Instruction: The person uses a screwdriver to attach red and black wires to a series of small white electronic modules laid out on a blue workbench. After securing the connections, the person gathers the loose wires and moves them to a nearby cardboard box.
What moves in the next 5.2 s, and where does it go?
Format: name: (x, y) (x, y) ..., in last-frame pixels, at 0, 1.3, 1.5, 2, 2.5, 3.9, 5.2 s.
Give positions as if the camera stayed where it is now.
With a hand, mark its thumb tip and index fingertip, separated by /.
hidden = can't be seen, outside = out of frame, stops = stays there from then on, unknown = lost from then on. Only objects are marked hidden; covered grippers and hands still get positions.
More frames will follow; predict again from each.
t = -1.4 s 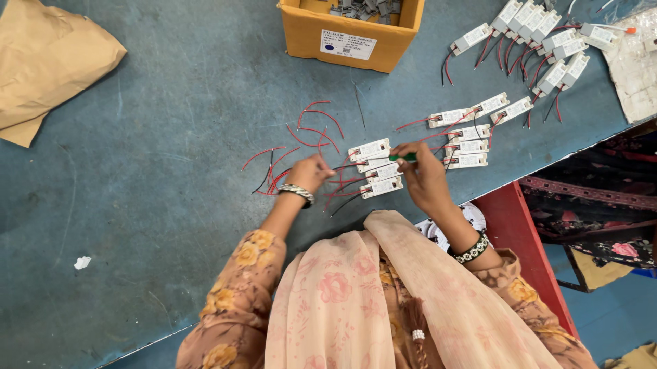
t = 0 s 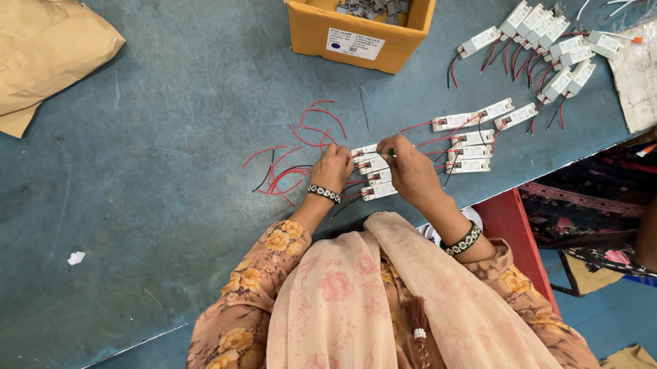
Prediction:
green-handled screwdriver: (386, 155) (385, 155) (385, 154) (385, 156) (384, 155) (441, 224) (403, 112)
bundle of red and black wires: (288, 172) (288, 172) (288, 172) (288, 172) (288, 172) (288, 172) (389, 116)
bunch of four white modules: (375, 171) (375, 171) (375, 171) (375, 171) (375, 171) (492, 93) (507, 206)
left hand: (351, 160)/(346, 156) (356, 159)/(349, 154) (354, 159)/(348, 153) (360, 156)/(352, 152) (357, 153)/(350, 148) (454, 119)/(482, 70) (347, 85)/(347, 83)
right hand: (387, 156)/(388, 149) (389, 160)/(388, 152) (389, 161)/(388, 153) (388, 160)/(388, 154) (389, 160)/(388, 154) (435, 226)/(435, 212) (392, 114)/(402, 104)

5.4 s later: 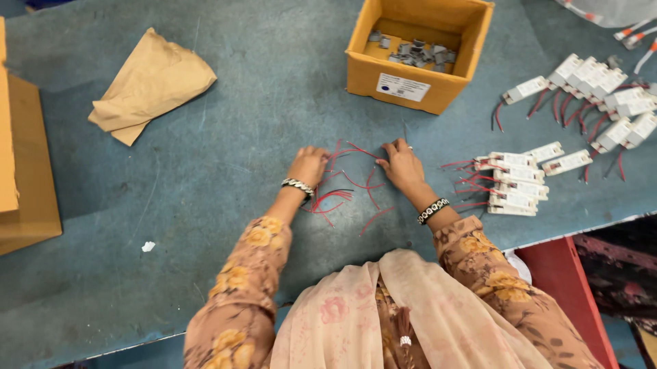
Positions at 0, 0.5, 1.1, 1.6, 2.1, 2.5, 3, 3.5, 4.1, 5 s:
green-handled screwdriver: (386, 158) (386, 172) (386, 189) stops
bundle of red and black wires: (333, 191) (321, 211) (347, 201) (351, 196) (368, 203) (378, 207) (368, 218) (342, 197) (376, 202) (338, 199)
left hand: (324, 161)/(325, 155) (318, 226)/(303, 205) (329, 197)/(327, 192) (335, 196)/(332, 196) (359, 207)/(355, 208) (342, 200)/(346, 203) (327, 193)/(321, 188) (283, 158)/(274, 158) (331, 181)/(320, 170) (320, 183)/(330, 190)
right hand: (378, 162)/(384, 149) (393, 201)/(394, 199) (382, 228)/(383, 217) (379, 222)/(382, 220) (366, 203)/(361, 199) (378, 192)/(370, 191) (368, 217)/(361, 219) (341, 205)/(352, 200) (363, 204)/(365, 210) (327, 207)/(327, 198)

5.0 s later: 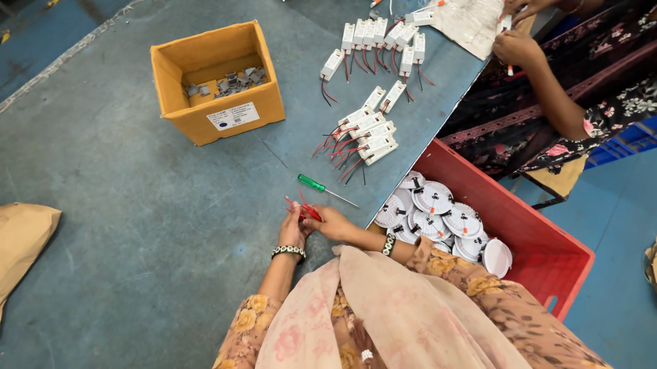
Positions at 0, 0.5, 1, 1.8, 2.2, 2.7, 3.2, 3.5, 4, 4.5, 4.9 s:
bundle of red and black wires: (307, 211) (345, 195) (308, 214) (290, 213) (303, 191) (319, 167) (340, 170) (344, 169) (334, 172) (410, 182) (462, 138)
left hand: (294, 205)/(305, 209) (325, 192)/(337, 190) (295, 205)/(314, 202) (285, 208)/(300, 206) (298, 173)/(310, 188) (328, 145)/(331, 161) (368, 163)/(351, 158) (363, 161)/(353, 153) (349, 170)/(351, 171) (415, 185)/(408, 179) (462, 147)/(452, 148)
right hand: (305, 223)/(305, 217) (349, 203)/(347, 192) (315, 223)/(315, 198) (311, 220)/(295, 196) (351, 178)/(331, 181) (360, 157)/(342, 158) (353, 157)/(331, 157) (352, 155)/(330, 156) (355, 171)/(335, 161) (405, 156)/(412, 181) (449, 111)/(461, 134)

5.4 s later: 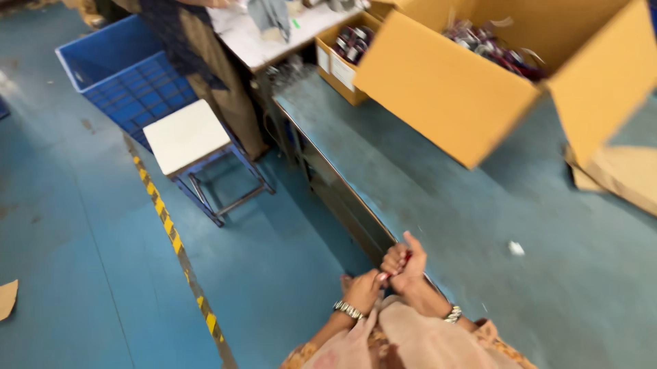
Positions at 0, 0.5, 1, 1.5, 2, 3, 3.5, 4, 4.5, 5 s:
bundle of red and black wires: (401, 262) (275, 192) (239, 130) (271, 77) (299, 32) (331, 23) (333, 20) (338, 5) outside outside
left hand: (381, 277)/(380, 284) (272, 198)/(283, 200) (237, 131)/(250, 137) (271, 83)/(279, 86) (285, 39)/(291, 41) (321, 28)/(325, 31) (323, 26)/(327, 30) (328, 13)/(332, 16) (332, 4)/(336, 8) (329, 4)/(333, 7)
right hand: (407, 233)/(409, 258) (265, 149)/(281, 164) (250, 94)/(253, 109) (283, 47)/(282, 62) (290, 61)/(297, 63) (315, 88)/(318, 91) stops

